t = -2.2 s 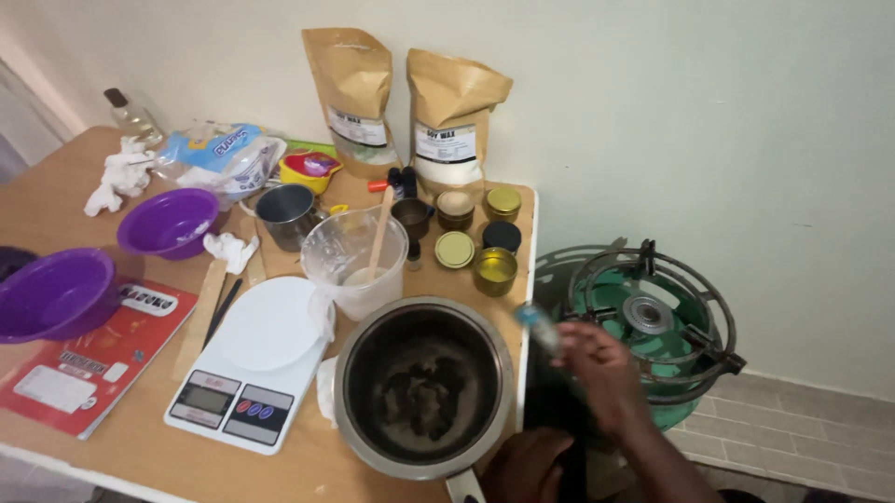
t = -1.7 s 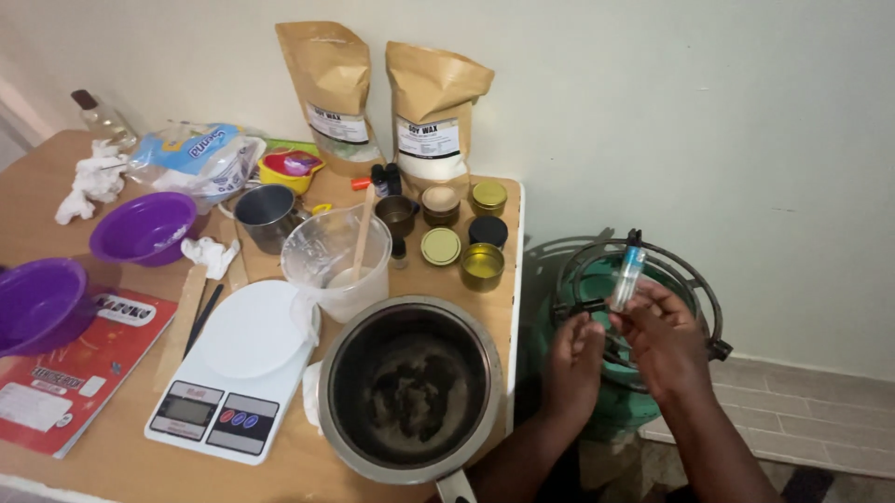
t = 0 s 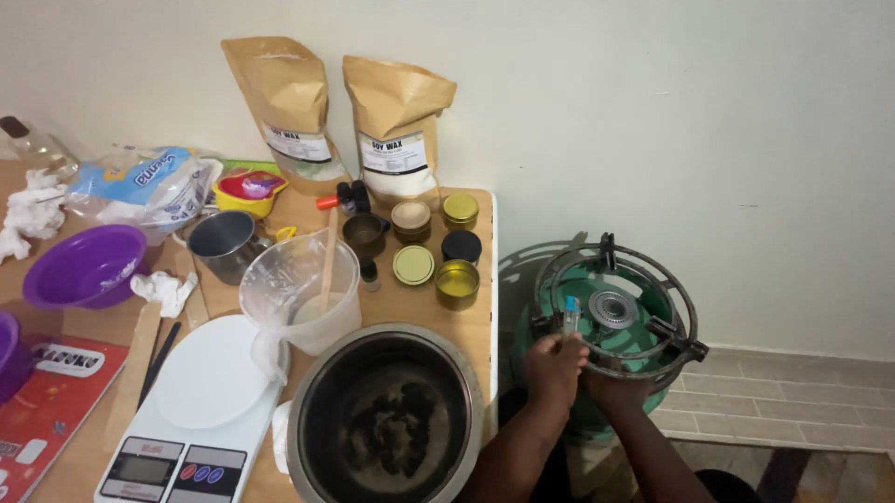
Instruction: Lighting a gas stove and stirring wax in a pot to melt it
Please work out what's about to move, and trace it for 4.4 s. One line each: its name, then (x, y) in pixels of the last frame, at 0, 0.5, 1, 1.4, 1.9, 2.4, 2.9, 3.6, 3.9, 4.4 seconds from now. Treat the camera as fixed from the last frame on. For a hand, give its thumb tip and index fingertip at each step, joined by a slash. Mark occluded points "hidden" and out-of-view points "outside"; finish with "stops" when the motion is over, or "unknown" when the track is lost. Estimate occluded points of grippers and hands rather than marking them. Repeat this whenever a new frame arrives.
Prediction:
clear and blue lighter: (571, 319) (574, 317) (568, 339) (565, 337) (590, 345) (587, 345) (585, 341) (582, 342) (596, 363) hidden
left hand: (577, 334)/(582, 343) (580, 334)/(585, 345) (579, 353)/(585, 360) (576, 360)/(578, 366) (595, 363)/(601, 378) (594, 360)/(596, 373) (592, 357)/(596, 368) (579, 362)/(592, 366) (594, 370)/(595, 386) (602, 372)/(621, 392)
right hand: (628, 365)/(607, 346) (609, 355)/(611, 344) (593, 371)/(601, 365) (590, 366)/(599, 378) (613, 390)/(613, 368) (590, 378)/(602, 363) (591, 376)/(598, 394) (593, 402)/(596, 382) (624, 354)/(599, 359) (629, 265)/(628, 292)

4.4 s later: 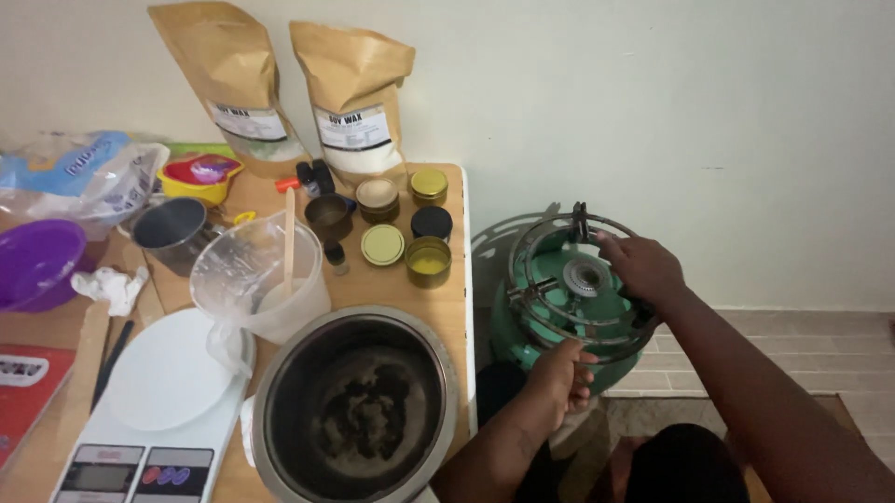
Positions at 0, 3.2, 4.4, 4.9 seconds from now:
steel saucepan: (355, 407) (564, 256) (605, 238) (608, 238)
left hand: (577, 343)/(596, 362) (613, 393)/(615, 385) (641, 327)/(639, 335) (644, 318)/(641, 349)
right hand: (600, 235)/(600, 262) (583, 423)/(571, 370) (613, 354)/(612, 325) (621, 356)/(620, 346)

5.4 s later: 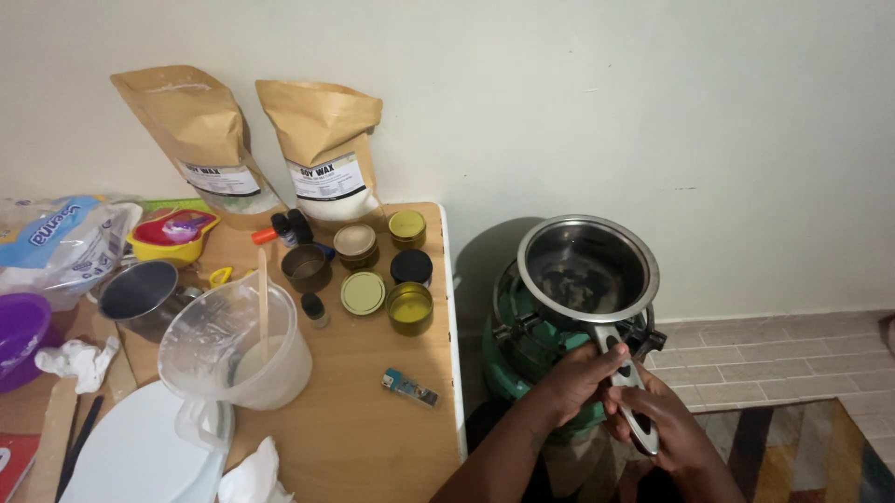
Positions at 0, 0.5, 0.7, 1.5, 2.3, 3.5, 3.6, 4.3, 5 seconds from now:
steel saucepan: (587, 271) (592, 280) (595, 279) (585, 290) stops
clear plastic measuring jug: (234, 348) (234, 348) (234, 348) (234, 348) (224, 337) (583, 254) (588, 256) (595, 269) (598, 269)
wooden stirring stick: (264, 305) (264, 305) (264, 305) (264, 305) (246, 292) (603, 244) (607, 247) (617, 261) (614, 277)
left hand: (624, 345)/(625, 368) (575, 352)/(589, 376) (570, 395)/(568, 390) (315, 404)/(299, 404) (191, 406)/(221, 429) (539, 293)/(535, 284) (541, 293)/(542, 279) (545, 299)/(540, 298) (547, 304)/(543, 303)
right hand: (610, 386)/(610, 386) (616, 381)/(613, 383) (628, 380)/(616, 382) (642, 391)/(639, 371) (644, 393)/(638, 377) (648, 368)/(642, 357) (674, 339)/(667, 336) (651, 258)/(681, 228) (651, 278)/(674, 254)

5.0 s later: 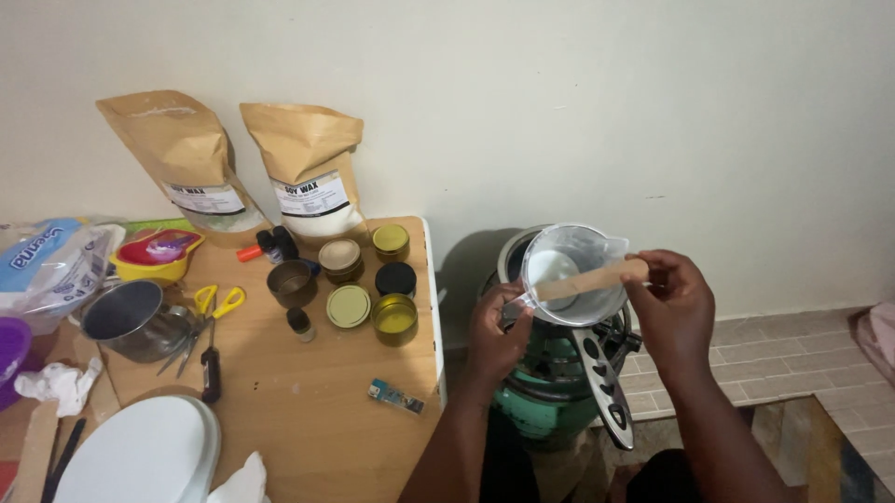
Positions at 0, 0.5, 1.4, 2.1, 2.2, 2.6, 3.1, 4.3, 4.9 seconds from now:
wooden stirring stick: (590, 281) (581, 306) (569, 293) (595, 286) (594, 282) (582, 283) (585, 297) (572, 272) (577, 268)
left hand: (527, 308)/(524, 308) (518, 306)/(512, 307) (516, 304)/(512, 311) (520, 306)/(516, 308) (519, 305)/(513, 311) (520, 307)/(515, 309) (526, 298)/(525, 297) (517, 287)/(510, 274) (506, 288)/(505, 276)
right hand: (622, 280)/(641, 256) (607, 315)/(601, 300) (585, 315)/(574, 306) (623, 305)/(624, 293) (627, 300)/(626, 292) (600, 291)/(591, 288) (608, 300)/(596, 296) (589, 269)/(584, 264) (599, 263)/(585, 262)

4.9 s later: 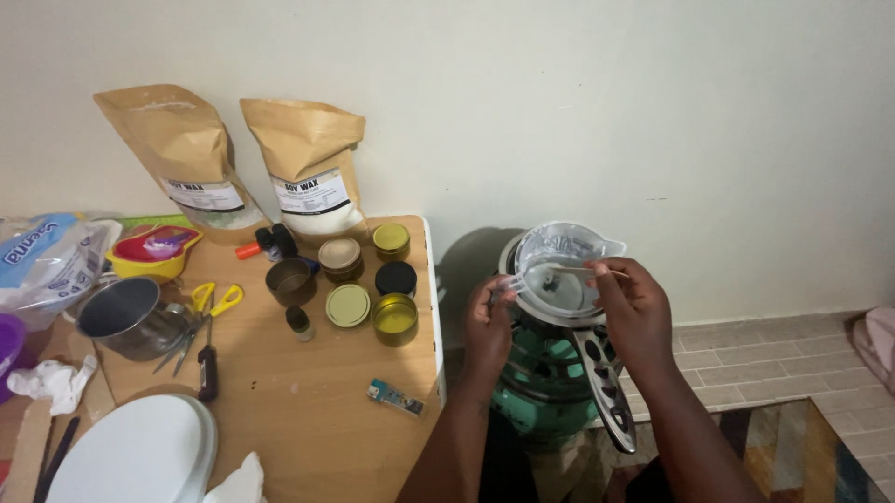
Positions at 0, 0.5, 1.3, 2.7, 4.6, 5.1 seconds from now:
wooden stirring stick: (580, 270) (590, 273) (592, 274) (585, 281) (582, 295) (582, 295)
right hand: (603, 265)/(589, 263) (615, 269)/(602, 274) (615, 272)/(603, 278) (607, 285)/(592, 278) unknown

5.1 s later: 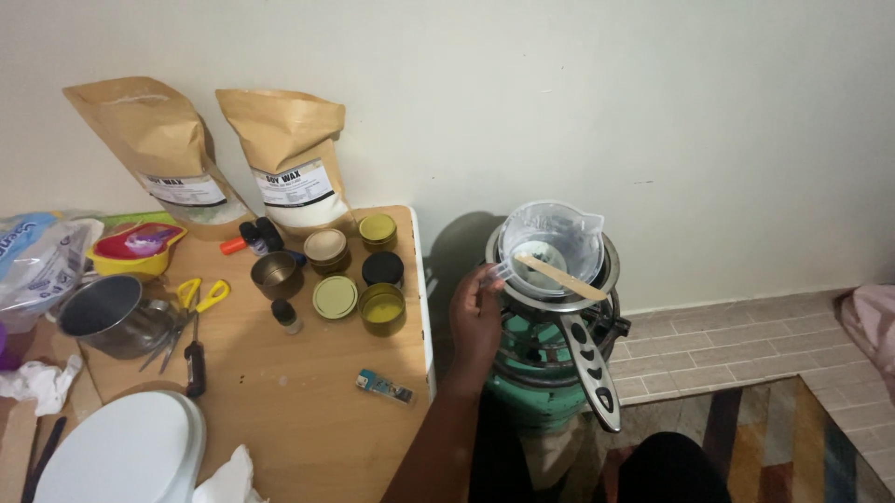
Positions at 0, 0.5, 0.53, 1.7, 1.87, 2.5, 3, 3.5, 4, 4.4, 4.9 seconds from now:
wooden stirring stick: (561, 278) (561, 278) (561, 278) (547, 278) (547, 276) (537, 279) (542, 271) (561, 264) (556, 268) (555, 276) (564, 276)
left hand: (493, 279)/(491, 264) (494, 280)/(494, 266) (493, 281)/(494, 267) (497, 278)/(494, 264) (501, 278)/(493, 264) (509, 283)/(499, 270) (512, 282)/(502, 269) (512, 284)/(503, 271) (510, 283)/(504, 269) (513, 285)/(506, 272) (516, 288)/(507, 273)

